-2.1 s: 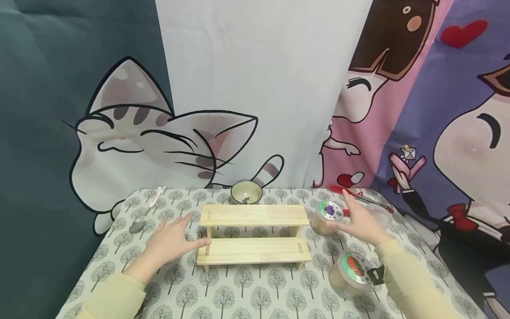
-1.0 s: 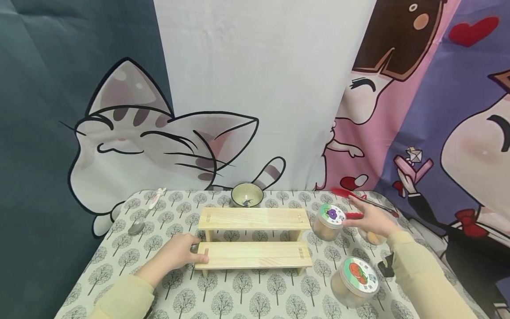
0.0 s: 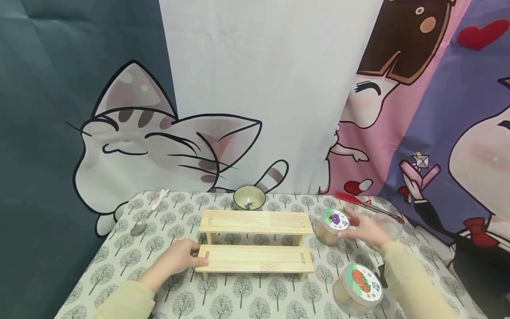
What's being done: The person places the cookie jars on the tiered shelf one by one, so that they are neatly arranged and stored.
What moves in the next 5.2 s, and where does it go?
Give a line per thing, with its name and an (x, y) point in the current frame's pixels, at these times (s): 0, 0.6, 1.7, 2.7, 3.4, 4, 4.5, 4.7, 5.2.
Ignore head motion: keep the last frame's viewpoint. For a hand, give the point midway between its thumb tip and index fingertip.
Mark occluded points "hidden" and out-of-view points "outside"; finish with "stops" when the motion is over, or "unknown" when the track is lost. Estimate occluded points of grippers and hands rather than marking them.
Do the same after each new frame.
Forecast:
cookie jar with purple grape lid: (332, 227) (333, 226) (335, 226) (344, 219) (342, 215) (335, 215) (321, 212) (314, 213) (297, 212)
right hand: (342, 222) (340, 222) (341, 222) (353, 214) (351, 210) (343, 208) (328, 206) (321, 206) (304, 204)

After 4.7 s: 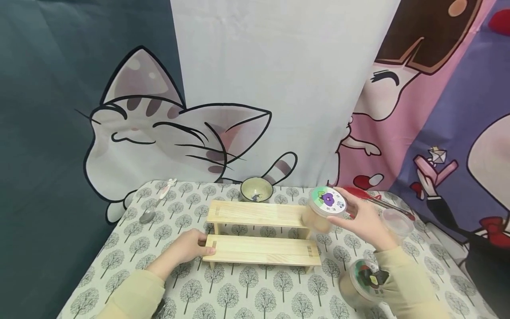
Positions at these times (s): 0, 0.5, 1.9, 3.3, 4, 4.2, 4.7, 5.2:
cookie jar with purple grape lid: (324, 209) (306, 207) (252, 200) (247, 200) stops
right hand: (331, 202) (313, 199) (257, 193) (250, 193) (251, 194) (254, 193) (272, 192) (296, 190)

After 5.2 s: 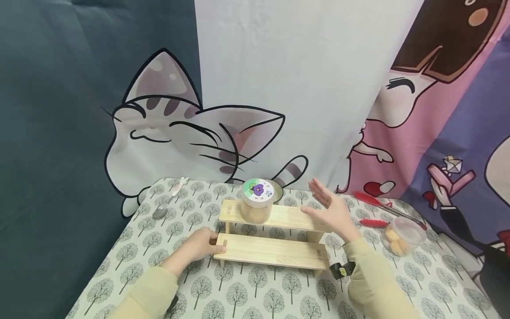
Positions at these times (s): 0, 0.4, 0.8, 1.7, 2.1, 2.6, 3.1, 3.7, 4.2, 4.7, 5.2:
right hand: (308, 193) (330, 194) (350, 195) (391, 208) (404, 211) (415, 215) (423, 217) (424, 226) (425, 231) (424, 231) (420, 234)

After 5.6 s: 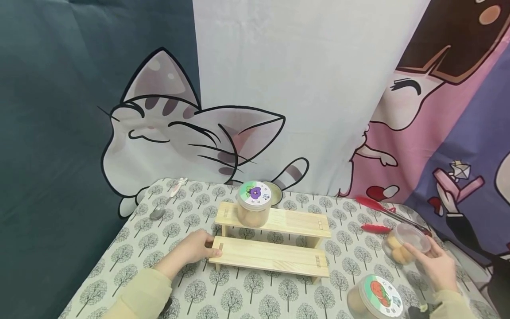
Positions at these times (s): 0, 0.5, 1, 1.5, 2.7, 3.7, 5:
cookie jar with plain clear lid: (407, 243) (407, 244) (409, 244) (408, 239) (395, 226) (365, 221) (318, 213)
right hand: (422, 244) (420, 243) (424, 243) (424, 238) (415, 224) (380, 215) (330, 206)

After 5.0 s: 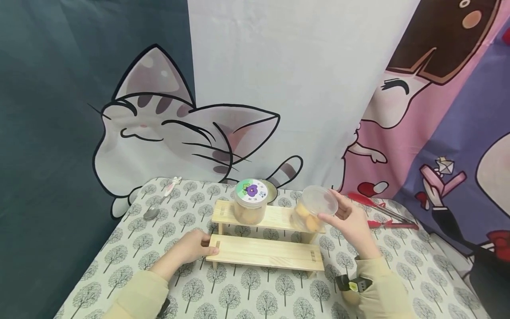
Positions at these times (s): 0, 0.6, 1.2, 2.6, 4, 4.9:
cookie jar with plain clear lid: (315, 209) (301, 208) (295, 207) stops
right hand: (325, 202) (310, 201) (303, 200) (307, 200) (345, 228) (369, 250)

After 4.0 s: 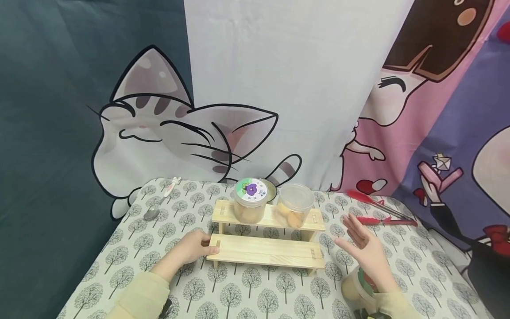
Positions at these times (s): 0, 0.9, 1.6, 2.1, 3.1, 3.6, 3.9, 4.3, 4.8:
cookie jar with red fruit lid: (361, 288) (361, 288) (361, 288) (370, 291) (367, 287) (362, 275) (361, 267) (351, 259) (332, 251)
right hand: (344, 226) (368, 246) (378, 263) (379, 278) (375, 279) (369, 265) (367, 258) (355, 249) (335, 245)

